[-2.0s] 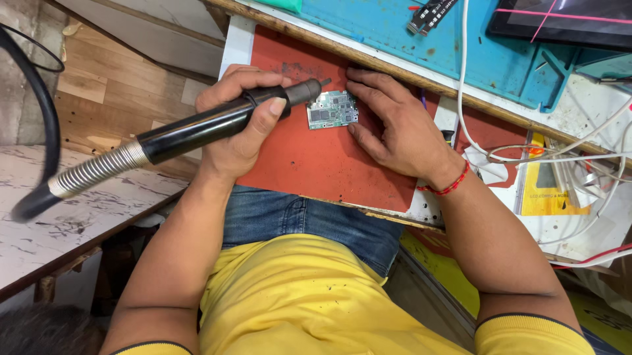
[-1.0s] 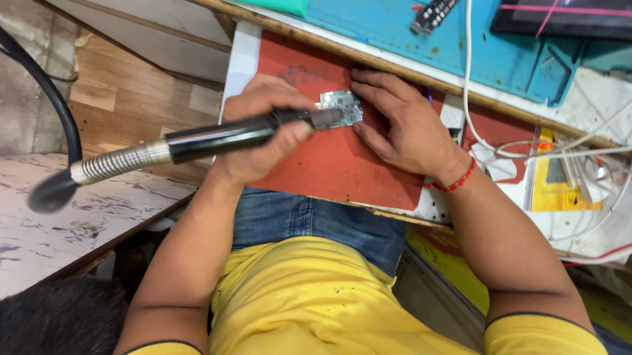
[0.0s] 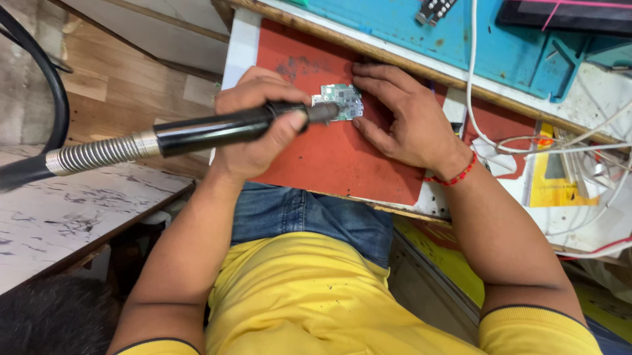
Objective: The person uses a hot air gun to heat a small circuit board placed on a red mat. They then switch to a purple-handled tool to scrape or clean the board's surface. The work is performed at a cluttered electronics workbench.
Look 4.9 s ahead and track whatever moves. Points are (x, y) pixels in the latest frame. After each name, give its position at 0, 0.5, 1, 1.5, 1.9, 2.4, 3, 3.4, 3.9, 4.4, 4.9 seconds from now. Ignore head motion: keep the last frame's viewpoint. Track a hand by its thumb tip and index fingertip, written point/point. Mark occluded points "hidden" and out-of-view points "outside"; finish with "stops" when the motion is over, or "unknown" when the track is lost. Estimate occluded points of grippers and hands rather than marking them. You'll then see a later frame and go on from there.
black hot air gun: (219, 131) (222, 125) (218, 130) (225, 131) (222, 130) (229, 137) (224, 132) (233, 146) (234, 141) (221, 135) (213, 124)
left hand: (303, 119)/(300, 98) (303, 99)/(300, 82) (299, 104)/(297, 85) (310, 122)/(308, 104) (302, 105)/(297, 86) (314, 128)/(312, 108) (303, 110)/(299, 90) (316, 131)/(311, 108) (312, 127)/(308, 104) (302, 111)/(294, 89) (288, 108)/(288, 92)

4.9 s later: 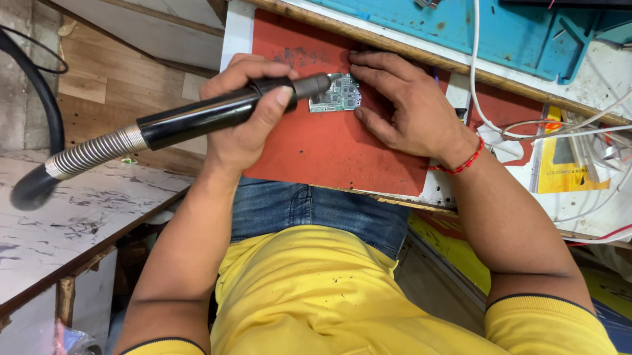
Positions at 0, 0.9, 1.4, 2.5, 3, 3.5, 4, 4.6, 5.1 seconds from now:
black hot air gun: (204, 116) (211, 120) (219, 126) (207, 115) (212, 116) (218, 120) (226, 118) (216, 114) (203, 112)
left hand: (282, 96)/(281, 79) (290, 90)/(286, 72) (309, 114)/(304, 91) (284, 84)/(283, 68) (293, 93)/(290, 72) (302, 100)/(297, 78) (311, 108)/(304, 87) (295, 89)/(289, 69) (279, 80)/(276, 61)

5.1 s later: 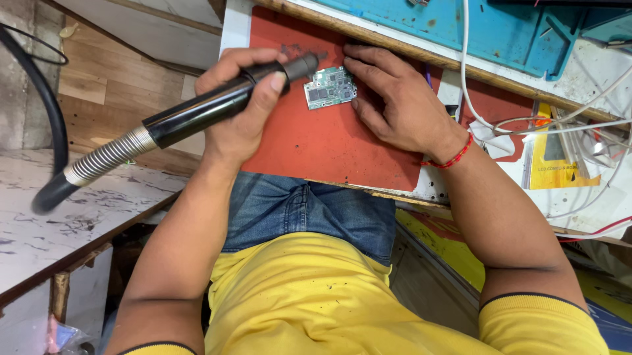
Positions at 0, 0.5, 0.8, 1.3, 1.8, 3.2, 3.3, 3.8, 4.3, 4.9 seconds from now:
black hot air gun: (204, 109) (213, 119) (226, 132) (223, 124) (217, 119) (222, 129) (206, 115) (209, 116) (217, 122) (212, 123)
left hand: (279, 78)/(277, 60) (296, 107)/(296, 87) (313, 125)/(310, 97) (306, 116)/(303, 95) (300, 103)/(293, 84) (306, 114)/(300, 92) (277, 79)/(272, 63) (288, 90)/(284, 73) (301, 106)/(296, 87) (290, 96)/(284, 80)

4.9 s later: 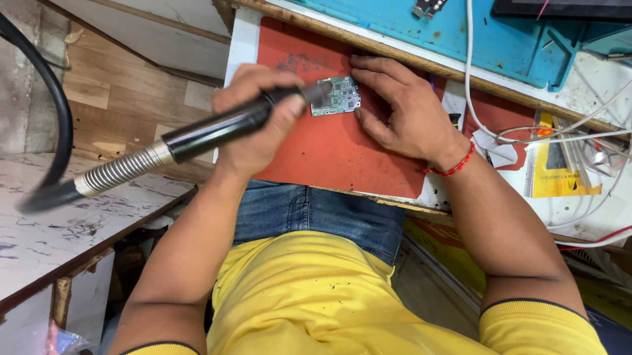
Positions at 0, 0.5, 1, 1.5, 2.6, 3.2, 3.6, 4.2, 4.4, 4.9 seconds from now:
black hot air gun: (222, 128) (216, 122) (220, 125) (228, 130) (218, 123) (229, 128) (235, 132) (232, 129) (235, 133) (228, 152)
left hand: (299, 103)/(294, 87) (289, 89)/(284, 73) (300, 102)/(294, 84) (313, 116)/(308, 96) (296, 99)/(292, 82) (309, 115)/(302, 95) (315, 116)/(307, 88) (313, 123)/(308, 99) (315, 131)/(313, 105) (310, 137)/(304, 110)

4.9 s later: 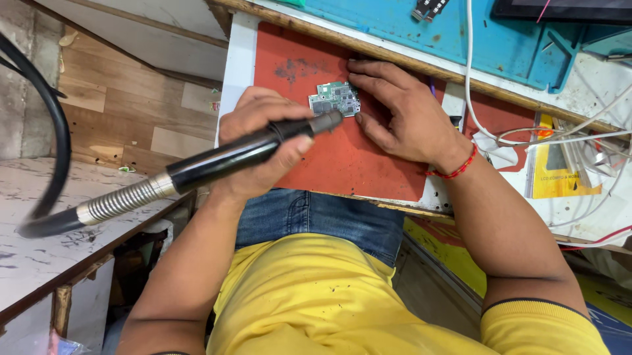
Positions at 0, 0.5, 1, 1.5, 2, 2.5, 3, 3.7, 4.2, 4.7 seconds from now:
black hot air gun: (229, 159) (214, 150) (221, 137) (223, 137) (227, 147) (230, 149) (229, 148) (232, 147) (235, 150) (228, 146)
left hand: (311, 143)/(305, 115) (294, 117)/(286, 97) (299, 110)/(291, 90) (303, 116)/(297, 95) (310, 135)/(305, 111) (311, 142)/(308, 116) (311, 136)/(305, 112) (315, 141)/(310, 111) (317, 147)/(311, 116) (309, 132)/(303, 109)

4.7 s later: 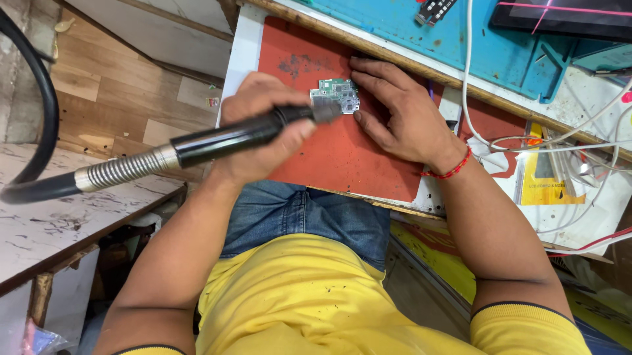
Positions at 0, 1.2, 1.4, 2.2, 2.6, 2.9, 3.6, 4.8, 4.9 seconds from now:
left hand: (311, 128)/(305, 105) (309, 121)/(299, 100) (313, 141)/(309, 110) (309, 129)/(303, 103) (304, 123)/(297, 97) (305, 114)/(296, 90) (311, 130)/(306, 109) (309, 127)/(301, 102) (304, 116)/(294, 92)

